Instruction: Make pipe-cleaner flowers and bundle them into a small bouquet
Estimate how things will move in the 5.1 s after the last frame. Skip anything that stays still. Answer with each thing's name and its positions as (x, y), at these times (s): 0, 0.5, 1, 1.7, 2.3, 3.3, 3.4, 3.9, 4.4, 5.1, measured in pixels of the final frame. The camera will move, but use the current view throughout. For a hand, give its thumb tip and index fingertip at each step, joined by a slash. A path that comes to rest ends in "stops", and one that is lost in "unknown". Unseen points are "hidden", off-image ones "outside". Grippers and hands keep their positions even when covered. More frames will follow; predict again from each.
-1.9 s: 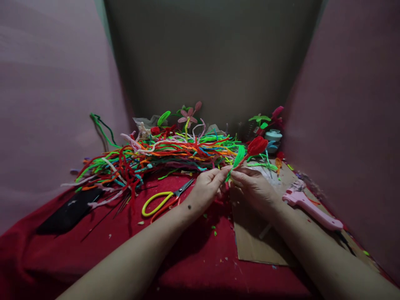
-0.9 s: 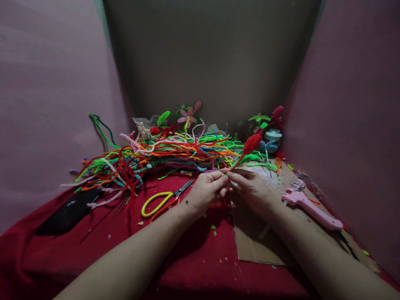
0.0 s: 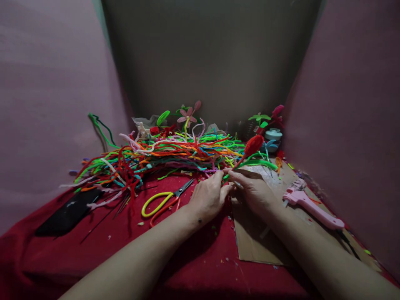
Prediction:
left hand: (230, 186)/(226, 182) (222, 181)/(223, 181) (228, 175)/(231, 181) (231, 177)/(237, 177) (225, 182)/(229, 179) (233, 174)/(229, 183) (233, 175)/(228, 185) (235, 179)/(228, 189) (226, 176)/(226, 186) (230, 177)/(230, 184)

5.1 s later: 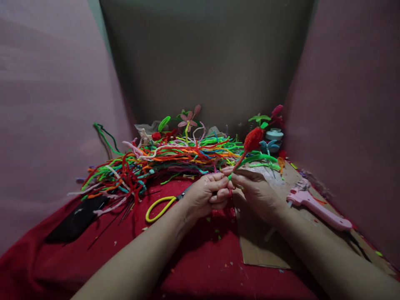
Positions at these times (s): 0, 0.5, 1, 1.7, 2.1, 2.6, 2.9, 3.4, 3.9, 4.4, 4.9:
red pipe-cleaner tulip with green leaf: (246, 152) (247, 158) (247, 156) (242, 155) (240, 156) (253, 154) (251, 153) (249, 152) (248, 153) (245, 152) (228, 146)
small roll of clear tape: hidden (237, 189) hidden hidden hidden (245, 178) (245, 180) (244, 180) (243, 179) (241, 181) (224, 175)
left hand: (231, 180)/(231, 187) (226, 185)/(226, 181) (231, 178)/(230, 187) (231, 180)/(232, 191) (238, 190)/(233, 194) (231, 192)/(229, 186) (227, 197)/(230, 195) (230, 185)/(231, 193) (231, 200)/(238, 196) (233, 200)/(238, 202) (211, 171)/(215, 180)

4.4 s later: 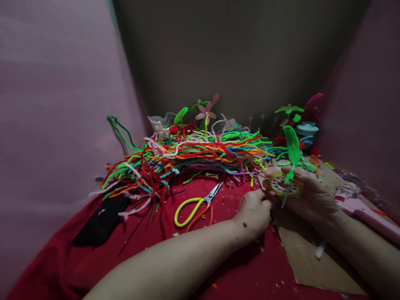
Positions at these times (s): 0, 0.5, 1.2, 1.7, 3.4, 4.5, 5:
red pipe-cleaner tulip with green leaf: (293, 152) (276, 144) (273, 157) (278, 159) (285, 159) (287, 154) (283, 154)
small roll of clear tape: (287, 187) (274, 180) hidden hidden hidden hidden hidden
left hand: (270, 205)/(278, 207) (248, 172)/(251, 182) (254, 188)/(250, 182) (253, 182)/(258, 186) (259, 189)/(254, 183) (263, 183)/(264, 193) (253, 186)/(254, 186)
right hand: (291, 171)/(284, 170) (266, 167)/(258, 169) (255, 175)/(257, 189) (257, 176)/(251, 184) (263, 177)/(253, 181) (263, 180)/(250, 171) (259, 178)/(249, 175)

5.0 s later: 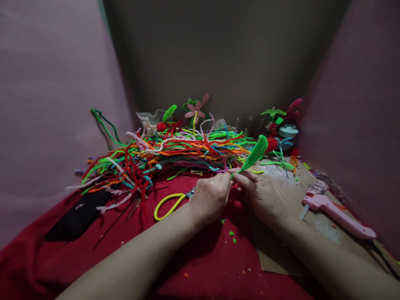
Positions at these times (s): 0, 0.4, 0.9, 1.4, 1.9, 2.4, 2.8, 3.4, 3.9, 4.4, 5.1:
left hand: (230, 183)/(232, 183) (233, 176)/(239, 178) (239, 178)/(234, 187) (234, 181)/(236, 181) (234, 177)/(235, 188) (237, 176)/(235, 185) (233, 178)/(234, 183) (240, 177)/(236, 187) (236, 180)/(236, 189) (233, 176)/(234, 186) (237, 177)/(237, 184)
right hand: (233, 174)/(225, 172) (234, 174)/(225, 169) (237, 176)/(232, 166) (237, 174)/(230, 170) (236, 174)/(228, 170) (238, 177)/(229, 168) (238, 176)/(233, 173) (236, 175)/(228, 172) (237, 175)/(233, 173) (237, 173)/(226, 170) (238, 174)/(231, 172)

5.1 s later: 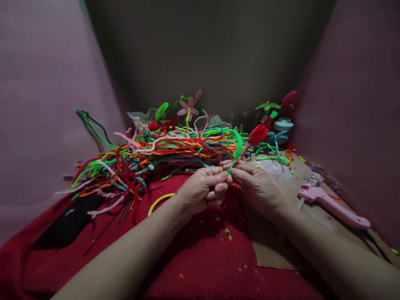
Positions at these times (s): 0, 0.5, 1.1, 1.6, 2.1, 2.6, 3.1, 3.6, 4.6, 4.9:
red pipe-cleaner tulip with green leaf: (244, 148) (244, 154) (246, 146) (248, 147) (249, 151) (250, 148) (249, 145) (248, 151) (254, 149) (254, 151)
left hand: (230, 174)/(231, 182) (224, 180)/(229, 179) (229, 172)/(226, 177) (229, 172)/(229, 180) (223, 177)/(227, 180) (230, 173)/(229, 182) (229, 172)/(230, 184) (224, 175)/(226, 183) (232, 173)/(230, 184) (227, 182)/(232, 181)
right hand: (231, 171)/(224, 169) (226, 176)/(232, 189) (229, 172)/(219, 168) (230, 173)/(222, 167) (228, 174)/(220, 171) (229, 175)/(222, 168) (231, 174)/(228, 170) (228, 173)/(224, 173) (231, 173)/(227, 171) (231, 172)/(228, 176)

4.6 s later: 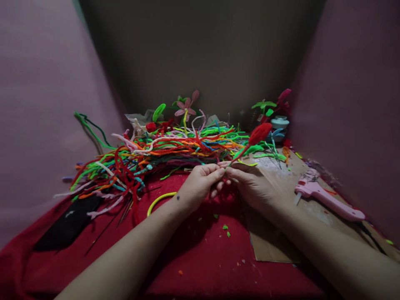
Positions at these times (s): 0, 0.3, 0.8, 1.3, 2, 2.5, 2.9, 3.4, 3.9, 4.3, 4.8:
left hand: (228, 170)/(227, 181) (224, 179)/(229, 178) (228, 171)/(221, 182) (225, 173)/(226, 180) (224, 175)/(224, 186) (226, 176)/(227, 182) (225, 177)/(225, 175) (223, 172)/(225, 178) (224, 172)/(224, 175) (223, 181)/(228, 179) (229, 174)/(230, 176)
right hand: (227, 170)/(223, 169) (228, 169)/(225, 173) (228, 169)/(220, 166) (227, 170)/(218, 165) (226, 171)/(223, 179) (229, 171)/(221, 170) (228, 167)/(224, 174) (224, 169)/(220, 179) (226, 171)/(214, 168) (224, 171)/(225, 184) (226, 172)/(222, 184)

